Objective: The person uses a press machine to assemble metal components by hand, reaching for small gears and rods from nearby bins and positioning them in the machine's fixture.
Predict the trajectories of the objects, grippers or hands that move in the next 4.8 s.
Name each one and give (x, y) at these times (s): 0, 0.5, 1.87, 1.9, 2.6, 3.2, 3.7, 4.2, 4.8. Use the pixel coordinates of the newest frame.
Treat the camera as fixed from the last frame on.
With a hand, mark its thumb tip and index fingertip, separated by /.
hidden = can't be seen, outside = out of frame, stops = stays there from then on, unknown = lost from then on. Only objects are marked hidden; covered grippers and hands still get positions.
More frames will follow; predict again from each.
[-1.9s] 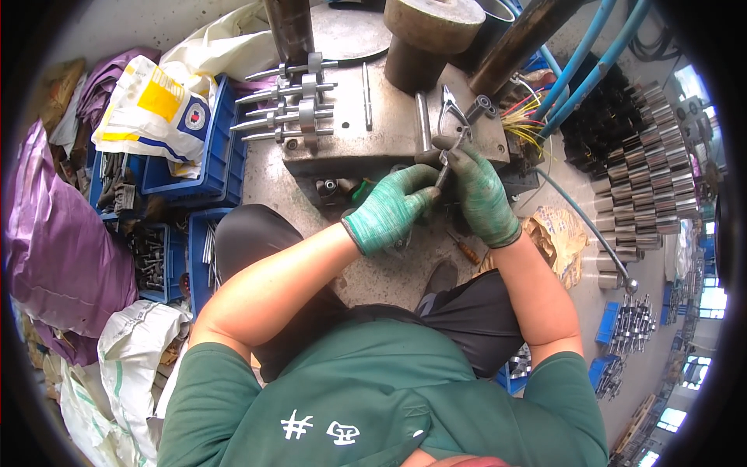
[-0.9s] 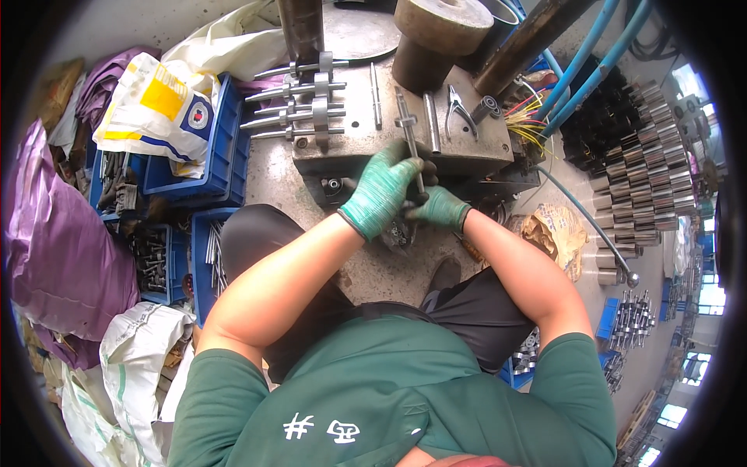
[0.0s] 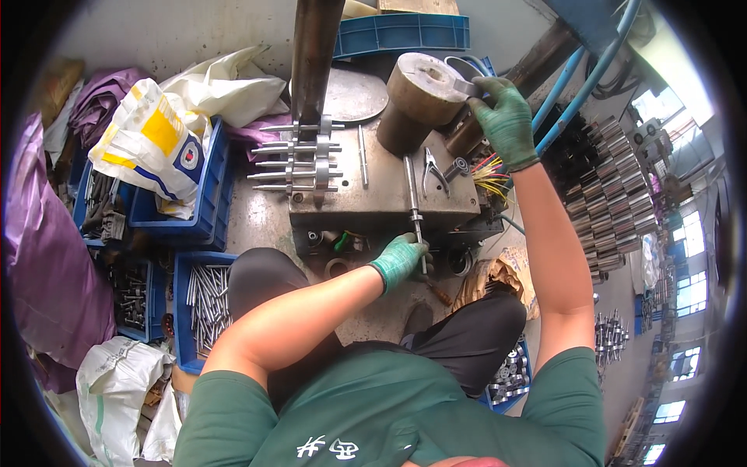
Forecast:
steel shaft: (419, 233) (417, 227) (420, 50) (416, 45) (420, 44) (421, 43) (431, 41) (439, 38) (447, 39)
round slotted metal rotor: (466, 89) (442, 76) (462, 77) stops
steel sleeve tube: (411, 182) (411, 182) outside outside outside outside outside outside (462, 3)
blue lever with ball knob: (512, 224) (512, 224) (512, 224) (512, 224) (519, 202) (523, 215) (506, 244) (507, 264) (513, 262)
left hand: (426, 247)/(428, 246) (422, 237)/(422, 233) (429, 60)/(417, 34) (421, 47)/(410, 25) (424, 32)/(420, 16) (434, 35)/(431, 23) (442, 48)/(436, 49) (449, 53)/(441, 52) (457, 53)/(449, 55)
right hand: (469, 101)/(471, 84) (453, 91)/(450, 80) (596, 212)/(611, 195) (597, 197)/(615, 179) (600, 179)/(599, 169) (594, 201)/(599, 189) (562, 291)/(556, 276) (541, 317)/(540, 315) (541, 312)/(544, 316)

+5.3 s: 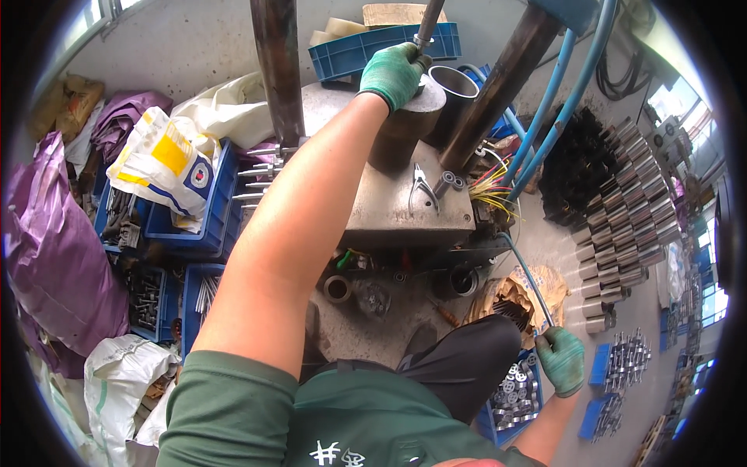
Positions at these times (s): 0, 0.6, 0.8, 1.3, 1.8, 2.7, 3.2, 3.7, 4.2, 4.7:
steel shaft: (418, 50) (418, 54) (416, 53) (412, 54) hidden hidden hidden hidden hidden (409, 260)
round slotted metal rotor: (419, 86) (419, 86) (419, 86) (419, 86) (419, 86) (419, 86) (419, 86) (419, 86) (419, 89) (411, 275)
steel sleeve tube: (431, 18) (428, 13) (426, 12) (421, 13) (418, 22) (418, 28) (416, 28) (419, 29) (428, 28) (410, 172)
blue lever with ball knob: (532, 284) (571, 232) (566, 247) (535, 280) (532, 284) (535, 279) (536, 277) (568, 235) (568, 226) (554, 264)
left hand: (430, 60)/(425, 61) (427, 64)/(423, 59) (428, 63)/(422, 56) (421, 63)/(415, 56) (427, 52)/(416, 52) (423, 54)/(416, 59) (422, 55)/(415, 56) (421, 53)/(416, 49) (421, 63)/(421, 53) (409, 212)/(423, 234)
right hand: (541, 337)/(543, 339) (623, 190)/(635, 168) (609, 230)/(615, 206) (545, 337)/(545, 330) (540, 343)/(541, 339) (549, 335)/(545, 328) (555, 328)/(552, 317) (620, 189)/(625, 181) (613, 171)/(615, 171) (590, 268)/(595, 260)

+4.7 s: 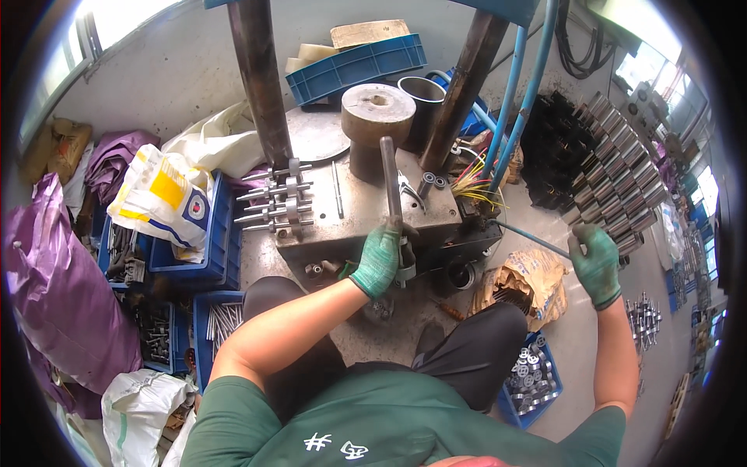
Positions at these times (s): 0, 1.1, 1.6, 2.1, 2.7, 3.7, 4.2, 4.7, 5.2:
steel shaft: (402, 257) (409, 271) (268, 159) stops
steel shaft: (337, 189) (337, 189) (337, 189) (337, 189) (358, 206) (405, 240) (407, 242) (394, 245) (457, 212)
round slotted metal rotor: (405, 270) hidden (278, 157) (287, 155) stops
steel sleeve tube: (391, 179) (378, 206) stops
small metal ring: hidden hidden hidden hidden hidden (410, 205) (414, 215) (396, 229) hidden
left hand: (395, 214)/(411, 232) (409, 272)/(409, 266) (252, 153)/(256, 152) (315, 180)/(320, 173) (356, 244)/(361, 222) (404, 278)/(404, 263) (405, 277)/(404, 259) (398, 260)/(398, 245) (330, 204)/(344, 187)
right hand: (572, 235)/(576, 227) (443, 218)/(441, 212) (435, 208)/(433, 202) (434, 190)/(432, 173) (424, 188)/(425, 174) (418, 211)/(409, 199) (419, 205)/(406, 207) (401, 219)/(387, 221) (452, 231)/(449, 227)

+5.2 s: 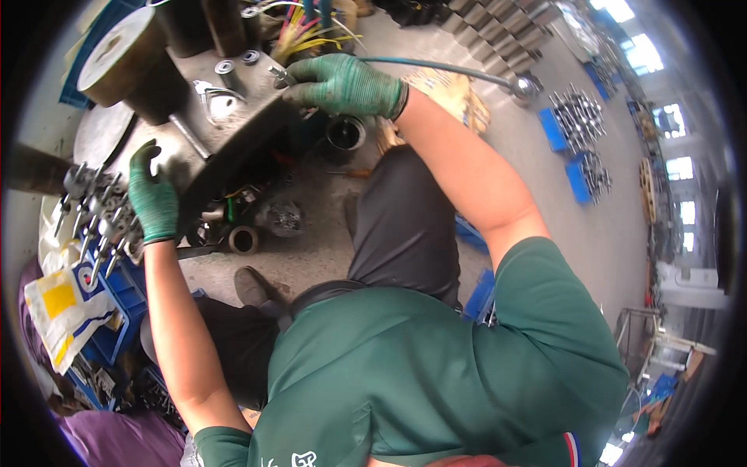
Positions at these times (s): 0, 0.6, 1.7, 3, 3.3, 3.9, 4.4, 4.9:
steel shaft: (281, 77) (491, 223) hidden hidden (509, 230) (502, 230) (491, 232) (286, 163)
round slotted metal rotor: hidden hidden hidden hidden hidden hidden (494, 193) (233, 122)
left hand: (155, 172)/(153, 146) (159, 136)/(147, 138) (153, 159)/(145, 148) (156, 158)/(149, 148) (157, 158)/(150, 148) (160, 161)/(154, 149) (193, 152)/(187, 133) (302, 180)/(299, 144)
right hand: (289, 103)/(288, 98) (481, 206)/(479, 209) (488, 194)/(488, 195) (495, 199)/(506, 204) (498, 205)/(502, 204) (498, 205)/(507, 208) (510, 196)/(490, 179) (249, 154)/(234, 102)

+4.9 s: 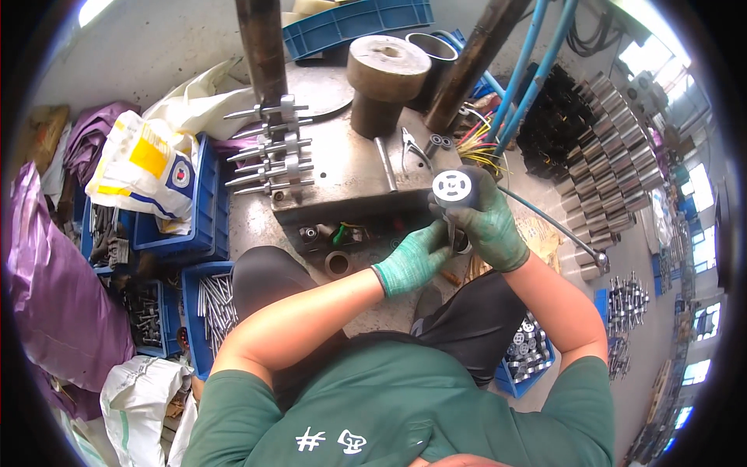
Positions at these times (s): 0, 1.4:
steel shaft: (452, 233) (409, 213)
round slotted metal rotor: (453, 188) (402, 47)
left hand: (448, 251)/(458, 227) (414, 213)/(415, 214)
right hand: (453, 214)/(457, 176) (398, 52)/(406, 32)

